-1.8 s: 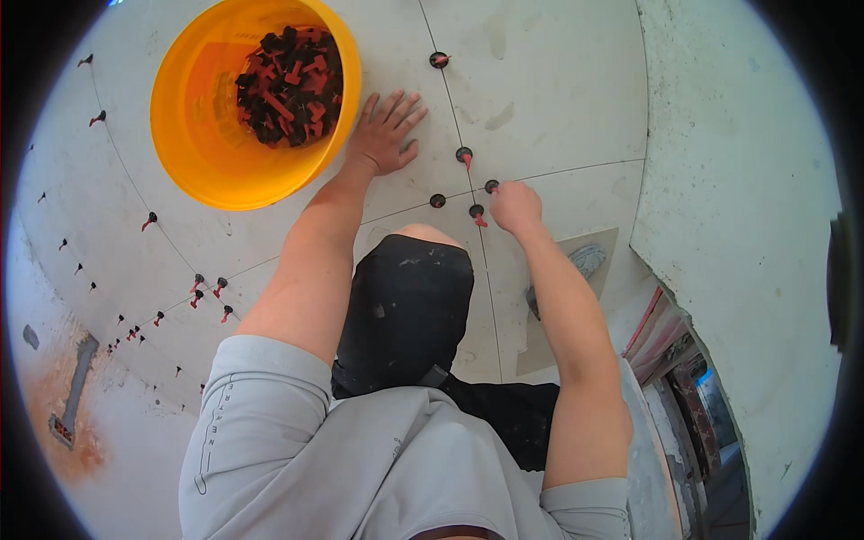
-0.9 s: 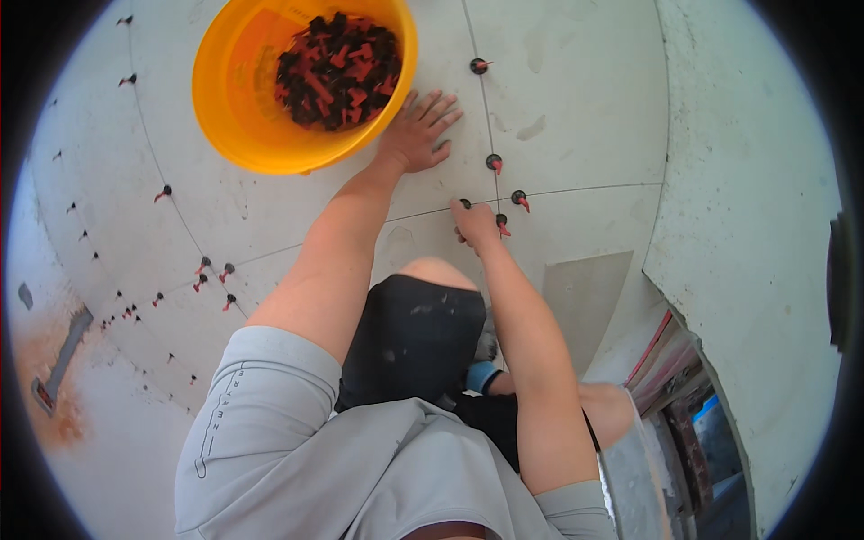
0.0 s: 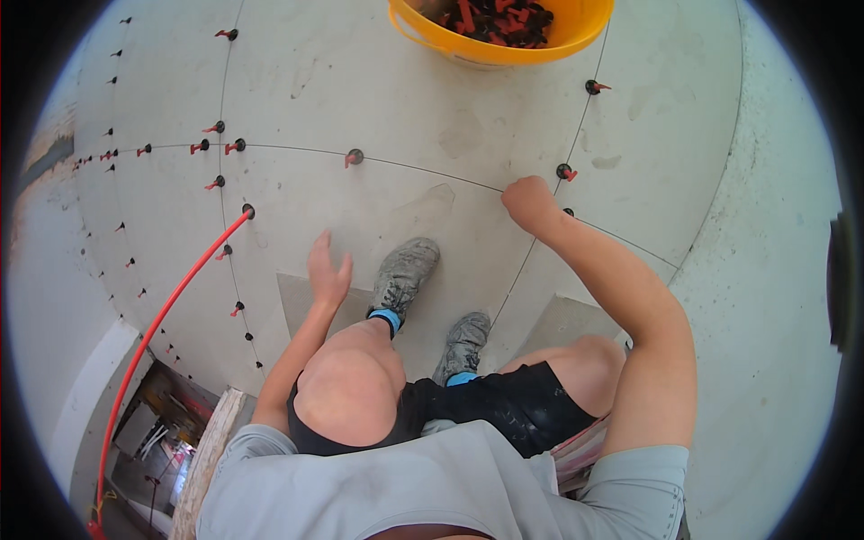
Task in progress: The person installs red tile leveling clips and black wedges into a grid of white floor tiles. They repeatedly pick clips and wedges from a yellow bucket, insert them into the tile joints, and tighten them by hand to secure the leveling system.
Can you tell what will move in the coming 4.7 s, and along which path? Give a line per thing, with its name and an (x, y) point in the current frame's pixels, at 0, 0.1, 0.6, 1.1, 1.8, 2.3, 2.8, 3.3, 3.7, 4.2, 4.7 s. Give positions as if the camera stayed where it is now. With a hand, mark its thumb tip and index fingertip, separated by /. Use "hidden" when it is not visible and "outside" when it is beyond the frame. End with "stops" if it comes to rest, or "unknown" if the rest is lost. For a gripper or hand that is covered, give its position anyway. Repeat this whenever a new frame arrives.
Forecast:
left hand: (348, 256)/(330, 232) (334, 276)/(313, 257) (301, 318)/(337, 314) (334, 196)/(317, 172) (342, 179)/(325, 152) (344, 179)/(327, 151) unknown
right hand: (519, 208)/(519, 208) (521, 205)/(522, 204) (507, 184)/(515, 196) (519, 201)/(532, 207) (517, 203)/(533, 205) (521, 198)/(518, 209) (521, 208)/(538, 210) (524, 195)/(515, 206) (520, 208)/(537, 208) (517, 194)/(516, 213) (520, 208)/(538, 208)

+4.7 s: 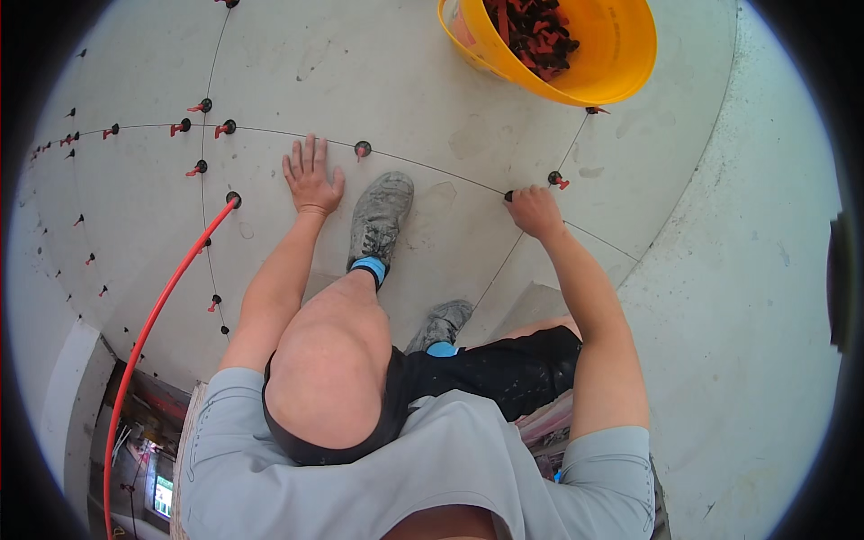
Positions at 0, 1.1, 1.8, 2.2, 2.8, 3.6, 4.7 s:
black tile leveler with red key: (509, 196) (507, 196) (514, 200) (511, 216) hidden hidden hidden
right hand: (506, 204)/(522, 204) (502, 194)/(507, 207) (521, 197)/(507, 204) (514, 219)/(504, 240) (718, 82)/(701, 71) (527, 232)/(534, 240) (529, 237)/(531, 239)

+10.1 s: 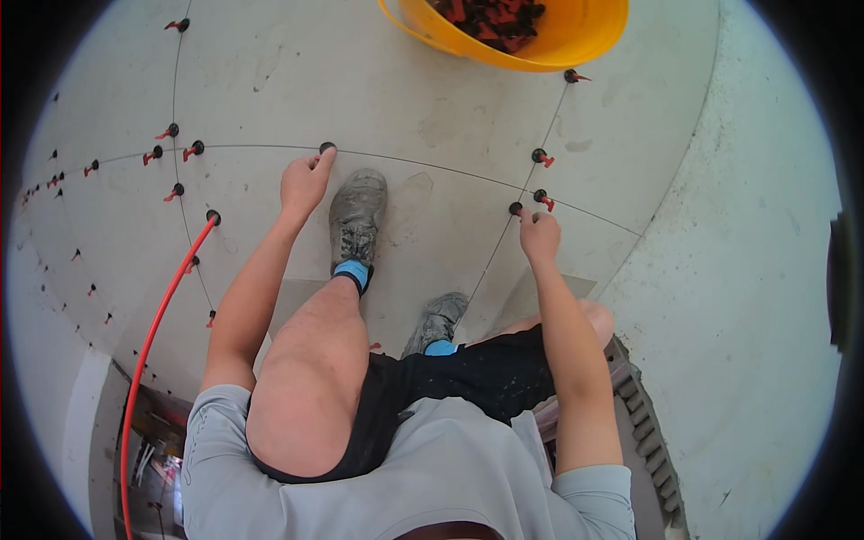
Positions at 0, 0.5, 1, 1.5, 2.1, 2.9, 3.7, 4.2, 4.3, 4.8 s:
left hand: (332, 151)/(322, 177) (324, 160)/(311, 165) (305, 159)/(281, 154) (314, 221)/(256, 190) (317, 220)/(257, 190) unknown
right hand: (525, 211)/(531, 222) (517, 221)/(527, 223) (524, 209)/(520, 226) (522, 210)/(513, 215) (518, 213)/(529, 221) (521, 217)/(530, 221) (520, 223)/(518, 242) (693, 134)/(673, 121) (591, 175)/(586, 175) (516, 210)/(524, 214)

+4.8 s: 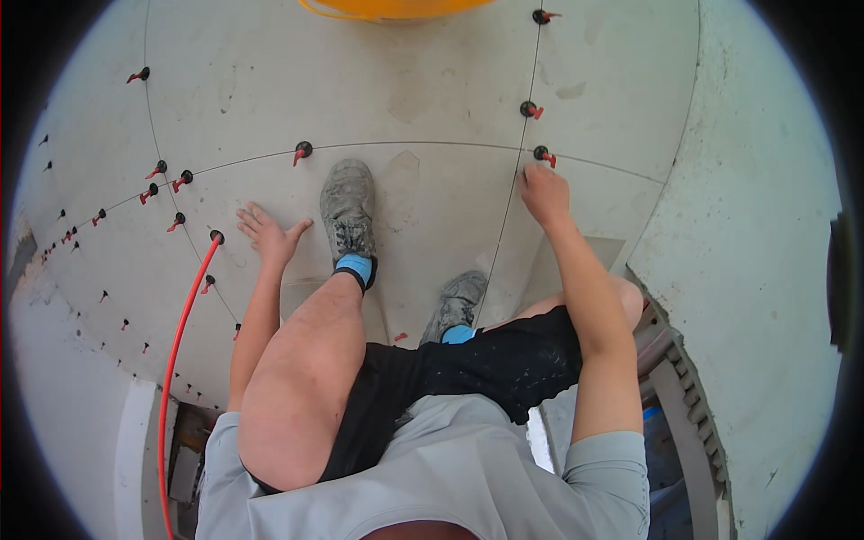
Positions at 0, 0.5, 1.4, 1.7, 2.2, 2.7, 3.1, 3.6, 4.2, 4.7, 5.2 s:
right hand: (521, 175)/(531, 178) (520, 172)/(527, 177) (544, 166)/(551, 174) (550, 155)/(544, 164) (543, 166)/(558, 168) (548, 155)/(553, 168) (546, 158)/(560, 166) (550, 156)/(551, 167) (549, 155)/(551, 167) (545, 164)/(557, 165) (555, 154)/(548, 160)

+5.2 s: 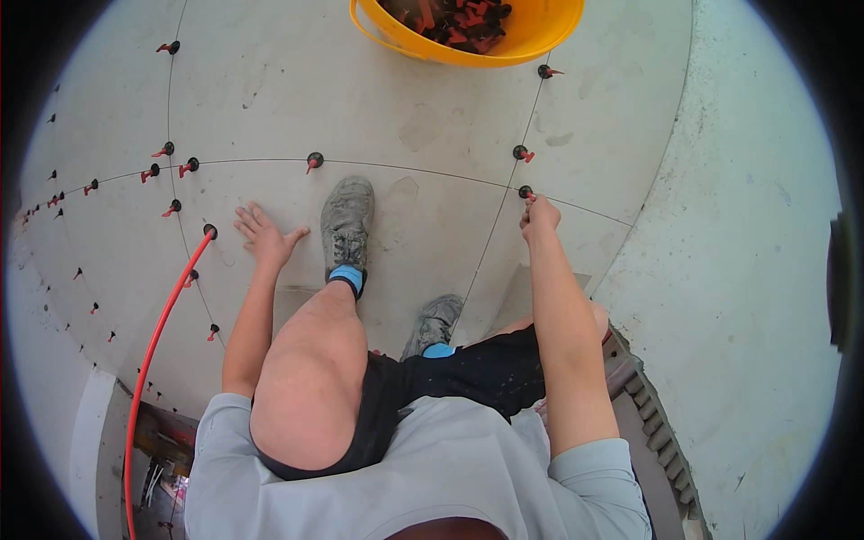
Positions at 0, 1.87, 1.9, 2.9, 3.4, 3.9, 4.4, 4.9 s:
right hand: (536, 194)/(530, 199) (524, 157)/(537, 166) (525, 155)/(535, 166) (537, 167)/(539, 168) (528, 154)/(535, 166) (535, 165)/(539, 166) (530, 158)/(543, 164) (536, 154)/(536, 161)

